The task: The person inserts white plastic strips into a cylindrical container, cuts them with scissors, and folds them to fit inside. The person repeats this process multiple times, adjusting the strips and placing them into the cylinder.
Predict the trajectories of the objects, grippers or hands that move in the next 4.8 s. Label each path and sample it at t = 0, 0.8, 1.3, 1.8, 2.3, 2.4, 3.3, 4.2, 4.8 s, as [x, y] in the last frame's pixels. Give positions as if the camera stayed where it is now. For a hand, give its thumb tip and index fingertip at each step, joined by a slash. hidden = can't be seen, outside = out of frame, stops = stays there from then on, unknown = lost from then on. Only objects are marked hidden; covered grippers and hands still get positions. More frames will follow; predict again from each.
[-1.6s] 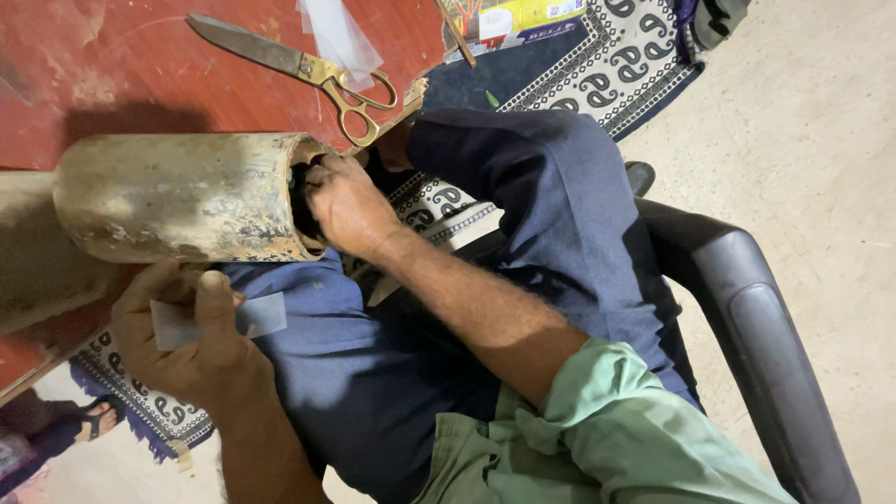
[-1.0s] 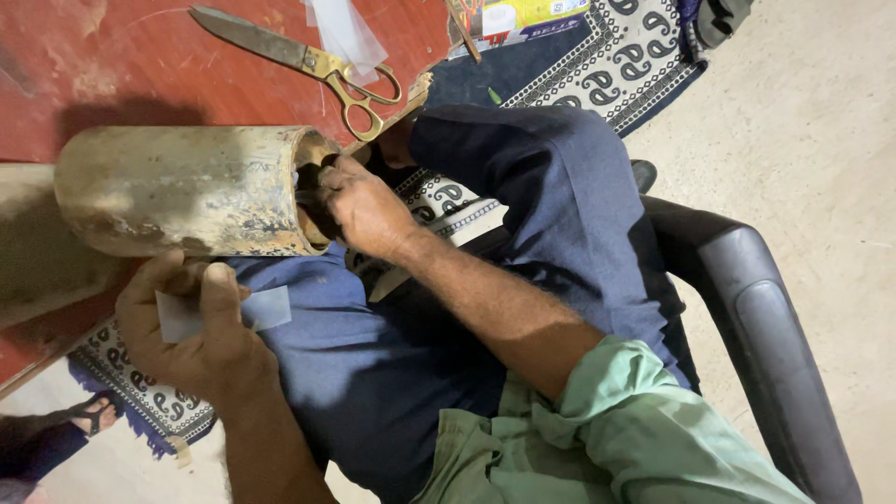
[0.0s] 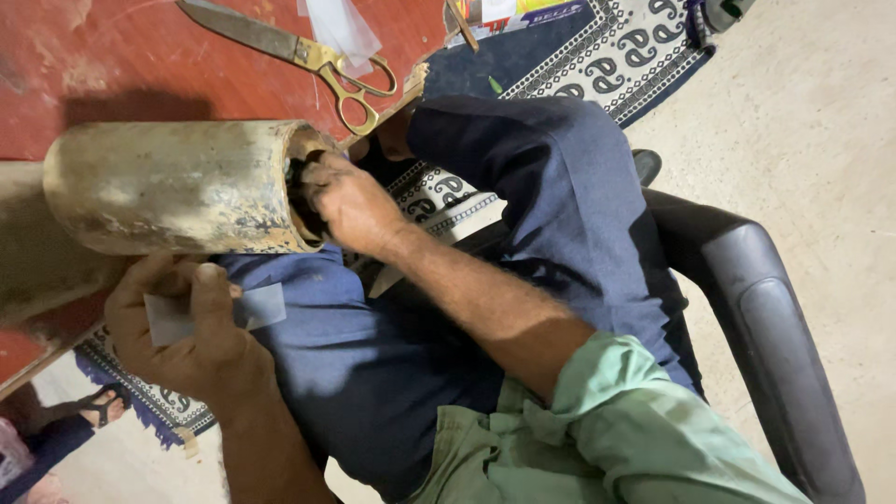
single translucent plastic strip: [216, 312] [212, 316] [210, 316] [203, 318] hidden hidden hidden [234, 315] [298, 299]
left hand: [206, 269]/[167, 265] [198, 271]/[163, 268] [196, 276]/[150, 263] [167, 285]/[130, 274] [58, 202]/[85, 189] [69, 199]/[94, 187] [90, 194]/[110, 188] [132, 273]/[156, 237] [245, 226]/[277, 203]
right hand: [324, 216]/[317, 205] [312, 211]/[310, 194] [318, 201]/[306, 188] [310, 204]/[308, 186] [306, 205]/[299, 189] [306, 207]/[299, 190] [308, 214]/[306, 200] [370, 167]/[378, 159] [337, 17]/outside

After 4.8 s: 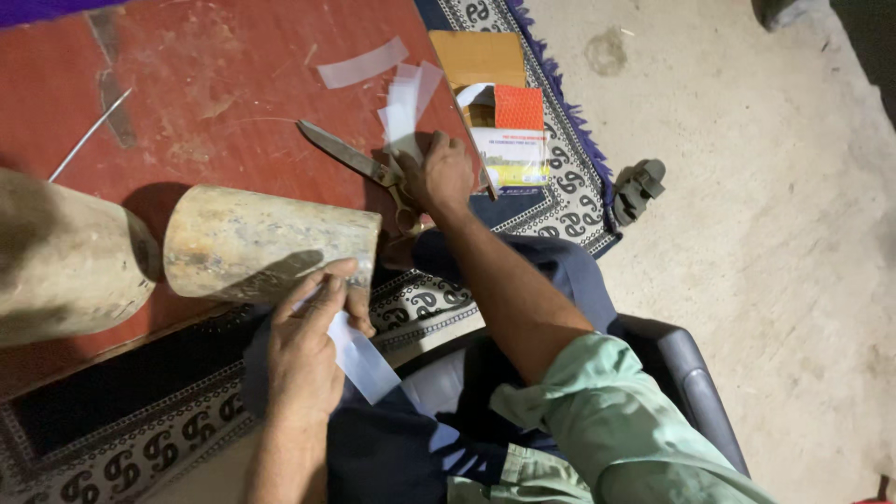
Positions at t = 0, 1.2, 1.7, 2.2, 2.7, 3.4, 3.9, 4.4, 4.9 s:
single translucent plastic strip: [354, 350] [372, 353] [375, 352] [378, 353] [357, 358] hidden hidden hidden hidden
stack of white plastic strips: [403, 119] [367, 127] [368, 135] [391, 137] [384, 284] [331, 321] [329, 316] [341, 310] [338, 313]
left hand: [336, 280]/[356, 269] [361, 284]/[381, 273] [366, 281]/[386, 270] [371, 281]/[388, 271] [368, 283]/[333, 236] [300, 264]/[282, 241] [289, 263]/[265, 232] [299, 269]/[272, 238] [295, 266]/[288, 250]
right hand: [397, 159]/[435, 138] [378, 145]/[392, 115] [380, 145]/[392, 120] [403, 152]/[413, 137] [385, 283]/[366, 278] [383, 349]/[373, 301] [394, 321]/[377, 299] [407, 296]/[381, 295] [400, 298]/[377, 299]

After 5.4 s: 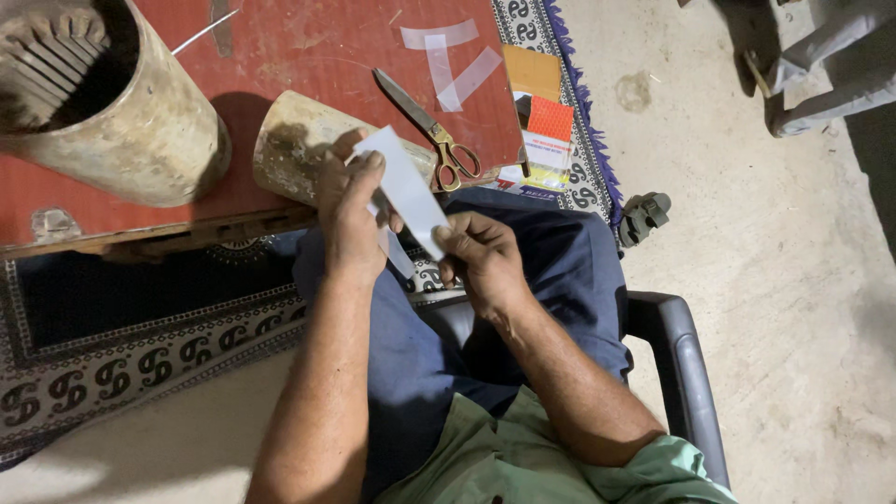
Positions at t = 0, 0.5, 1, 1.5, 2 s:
stack of white plastic strips: [406, 192] [417, 190] [393, 201] [382, 194] [376, 186]
left hand: [375, 163]/[364, 142] [383, 162]/[387, 166] [391, 163]/[346, 125] [376, 158]/[350, 124] [381, 158]/[402, 160]
right hand: [443, 229]/[440, 238] [445, 221]/[441, 229] [427, 236]/[414, 247] [417, 245]/[409, 249] [416, 265]/[410, 255]

